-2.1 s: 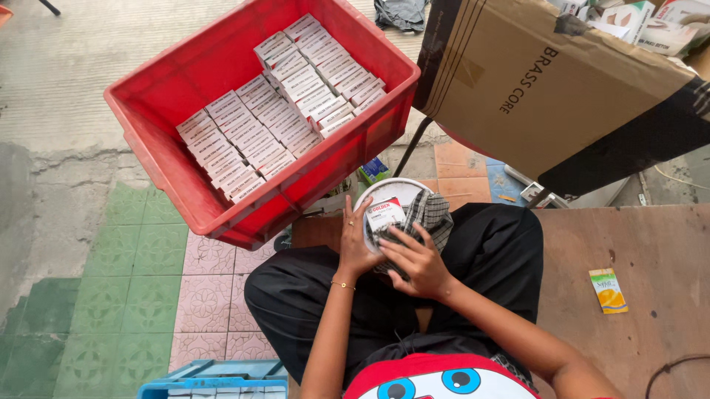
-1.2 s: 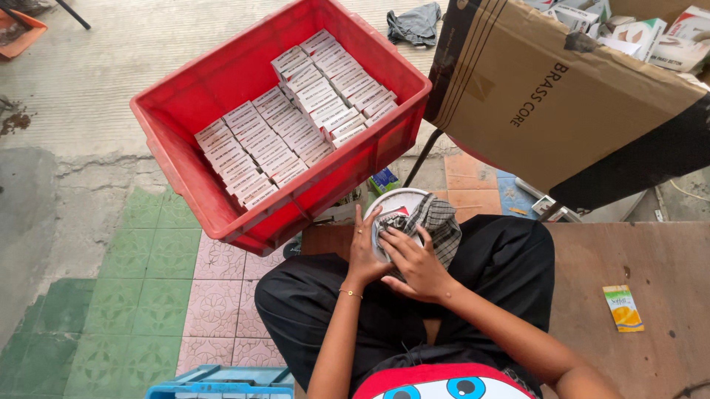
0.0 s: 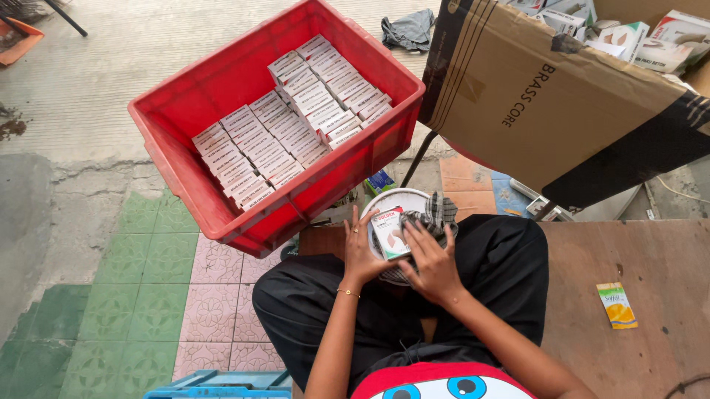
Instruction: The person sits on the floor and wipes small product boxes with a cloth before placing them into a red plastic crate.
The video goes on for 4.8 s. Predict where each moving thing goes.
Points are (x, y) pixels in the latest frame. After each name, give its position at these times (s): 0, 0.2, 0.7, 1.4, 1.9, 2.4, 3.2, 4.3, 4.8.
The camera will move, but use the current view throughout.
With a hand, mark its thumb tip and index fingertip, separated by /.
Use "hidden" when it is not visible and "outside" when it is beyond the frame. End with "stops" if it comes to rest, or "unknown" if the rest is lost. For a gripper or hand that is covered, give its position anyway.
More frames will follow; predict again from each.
small white product box with red and green corners: (392, 234) (391, 227) (385, 231) (388, 232) (393, 235) (407, 225) (401, 232) (396, 235) (403, 234)
gray checkered cloth: (434, 218) (432, 225) (435, 217) (434, 218) (432, 241) (436, 230) (430, 228) (426, 225) (429, 231)
left hand: (404, 263)/(376, 213) (400, 260)/(376, 213) (393, 259)/(376, 213) (402, 268)/(374, 211) (409, 273)/(368, 199) (417, 262)/(409, 199) (415, 264)/(404, 203) stops
right hand: (398, 263)/(403, 231) (387, 280)/(385, 250) (377, 248)/(385, 217) (386, 265)/(387, 238) (427, 253)/(426, 250) (420, 271)/(408, 257) (412, 258)/(392, 235) (412, 266)/(393, 245) (416, 235)/(398, 220)

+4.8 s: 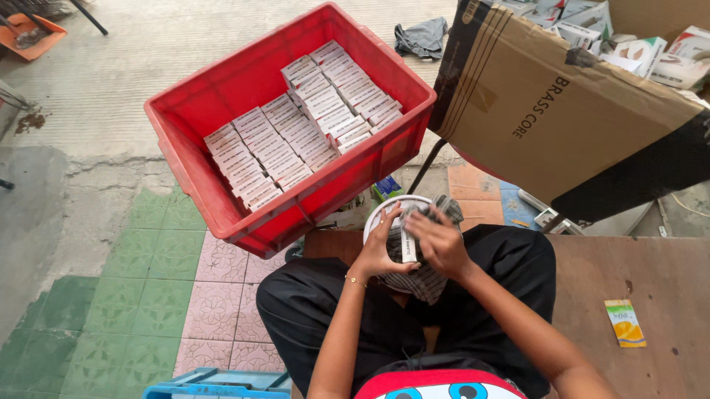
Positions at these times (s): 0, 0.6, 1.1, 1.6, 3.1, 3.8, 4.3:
small white product box with red and green corners: (408, 241) (410, 244) (415, 241) (402, 243) (370, 221) (344, 218) (276, 95)
left hand: (415, 271)/(407, 212) (417, 269)/(407, 210) (426, 271)/(406, 210) (411, 265)/(397, 215) (397, 231)/(338, 207) (373, 233)/(316, 205) (288, 105)/(249, 88)
right hand: (422, 242)/(405, 226) (421, 263)/(403, 242) (428, 239)/(409, 225) (405, 249)/(404, 222) (401, 243)/(403, 216) (394, 223)/(387, 206) (284, 95)/(296, 84)

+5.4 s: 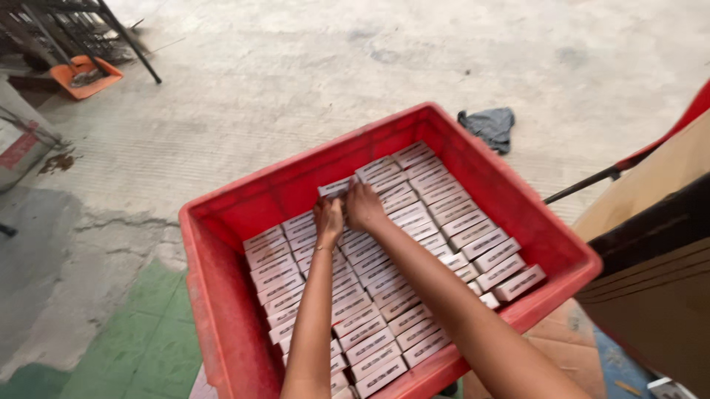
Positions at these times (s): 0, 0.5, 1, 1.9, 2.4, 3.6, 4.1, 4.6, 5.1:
left hand: (338, 197)/(327, 200) (340, 191)/(307, 189) (620, 317)/(530, 232) outside/(705, 211) outside/(688, 190) outside outside outside outside
right hand: (350, 212)/(353, 178) (364, 226)/(365, 215) (576, 336)/(569, 293) outside outside outside outside outside outside

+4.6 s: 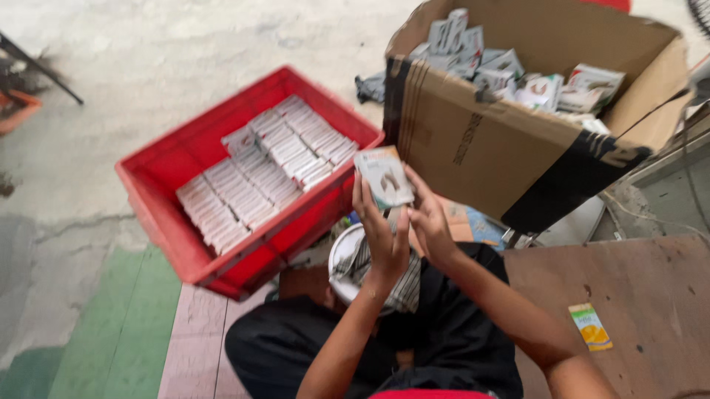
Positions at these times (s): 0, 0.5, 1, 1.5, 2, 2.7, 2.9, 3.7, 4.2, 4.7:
small white product box with orange and green corners: (384, 177) (358, 272) (342, 271) (364, 260) stops
gray checkered cloth: (385, 274) (391, 245) (387, 267) (369, 252) (393, 256) (394, 248) (396, 250) (394, 251) (394, 250) (395, 246)
left hand: (407, 211)/(366, 180) (373, 295)/(335, 265) (366, 291)/(326, 254) (379, 285)/(351, 239) (369, 287)/(353, 238) (379, 288)/(354, 238) (378, 286)/(354, 237) (381, 284)/(351, 236) stops
right hand: (404, 211)/(404, 165) (381, 265)/(372, 255) (353, 245)/(353, 239) (381, 255)/(380, 256) (370, 308)/(355, 286) (370, 284)/(359, 263) (366, 295)/(356, 275) (376, 280)/(366, 262) (356, 293)/(351, 263) (370, 271)/(367, 247)

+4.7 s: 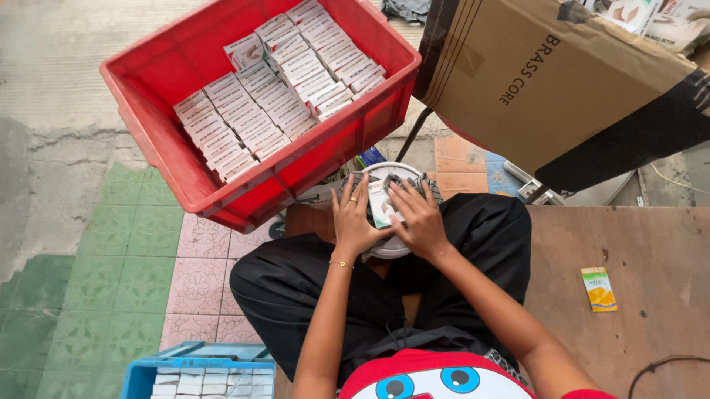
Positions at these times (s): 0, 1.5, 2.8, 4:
right hand: (389, 217)/(388, 191) (394, 224)/(392, 193) (387, 209)/(390, 182) (416, 220)/(410, 206)

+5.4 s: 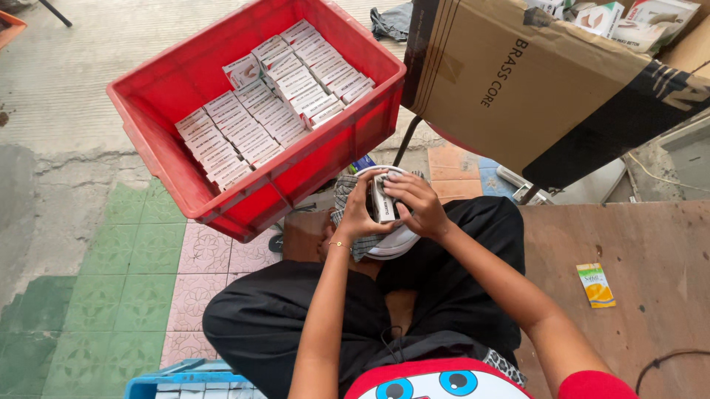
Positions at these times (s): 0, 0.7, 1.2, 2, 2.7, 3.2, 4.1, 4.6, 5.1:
small white product box with orange and green corners: (383, 198) (384, 194) (385, 184) (386, 191) (389, 195) (388, 189) (394, 196) (380, 194) (373, 199)
gray checkered cloth: (357, 211) (354, 202) (360, 181) (353, 185) (356, 189) (362, 191) (353, 188) (399, 187) (403, 187)
left hand: (400, 224)/(381, 170) (398, 218)/(383, 166) (402, 211)/(387, 158) (399, 220)/(384, 164) (398, 222)/(386, 166) (397, 222)/(388, 169) (407, 220)/(388, 167) (381, 220)/(362, 172) (391, 225)/(354, 169)
right hand: (398, 204)/(385, 191) (397, 214)/(386, 200) (411, 212)/(384, 193) (398, 216)/(376, 188) (403, 200)/(377, 184) (399, 243)/(370, 218) (411, 212)/(383, 187) (365, 235)/(364, 202) (382, 222)/(376, 195)

